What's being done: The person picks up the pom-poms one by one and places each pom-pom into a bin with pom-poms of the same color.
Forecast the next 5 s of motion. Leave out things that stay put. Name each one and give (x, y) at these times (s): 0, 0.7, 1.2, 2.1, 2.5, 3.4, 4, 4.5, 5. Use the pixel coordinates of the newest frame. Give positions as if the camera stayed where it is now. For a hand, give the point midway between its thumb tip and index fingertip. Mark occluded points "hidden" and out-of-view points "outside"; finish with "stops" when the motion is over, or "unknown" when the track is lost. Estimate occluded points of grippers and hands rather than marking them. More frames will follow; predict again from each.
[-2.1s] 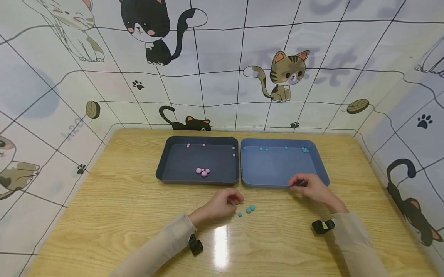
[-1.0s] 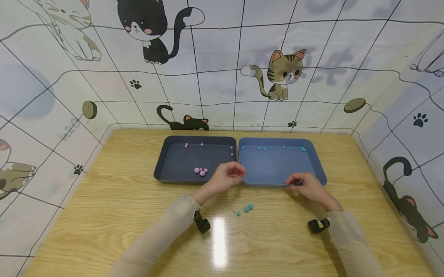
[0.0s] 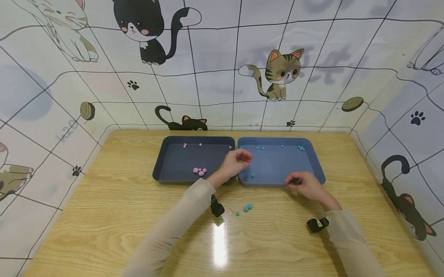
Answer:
left hand: (254, 161) (249, 173) (246, 194) (244, 212) (243, 212) (247, 189) (248, 172) (251, 168) (251, 167)

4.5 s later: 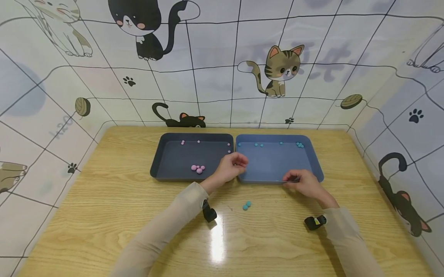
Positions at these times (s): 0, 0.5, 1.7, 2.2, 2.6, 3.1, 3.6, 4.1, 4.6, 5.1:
large teal pom-pom: (248, 204) (248, 204) (248, 204) (248, 204) (250, 204) (250, 204) (251, 198) (251, 189) (253, 174) (256, 167)
left hand: (249, 166) (250, 165) (254, 195) (255, 202) (255, 203) (255, 202) (256, 196) (256, 187) (257, 172) (260, 164)

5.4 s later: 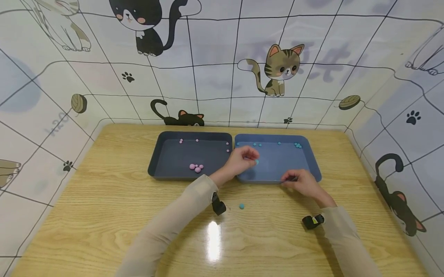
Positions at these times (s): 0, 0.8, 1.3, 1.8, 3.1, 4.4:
large teal pom-pom: (257, 162) (271, 179) stops
left hand: (261, 160) (264, 153) (262, 160) (258, 180) (248, 204) (252, 204)

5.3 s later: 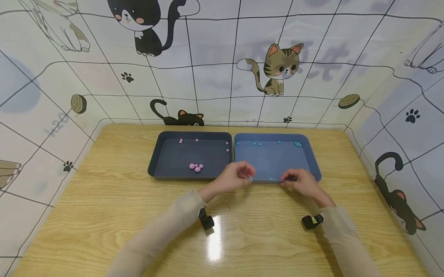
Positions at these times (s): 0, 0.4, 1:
large teal pom-pom: (250, 179) (254, 166) hidden
left hand: (255, 178) (259, 164) (263, 155)

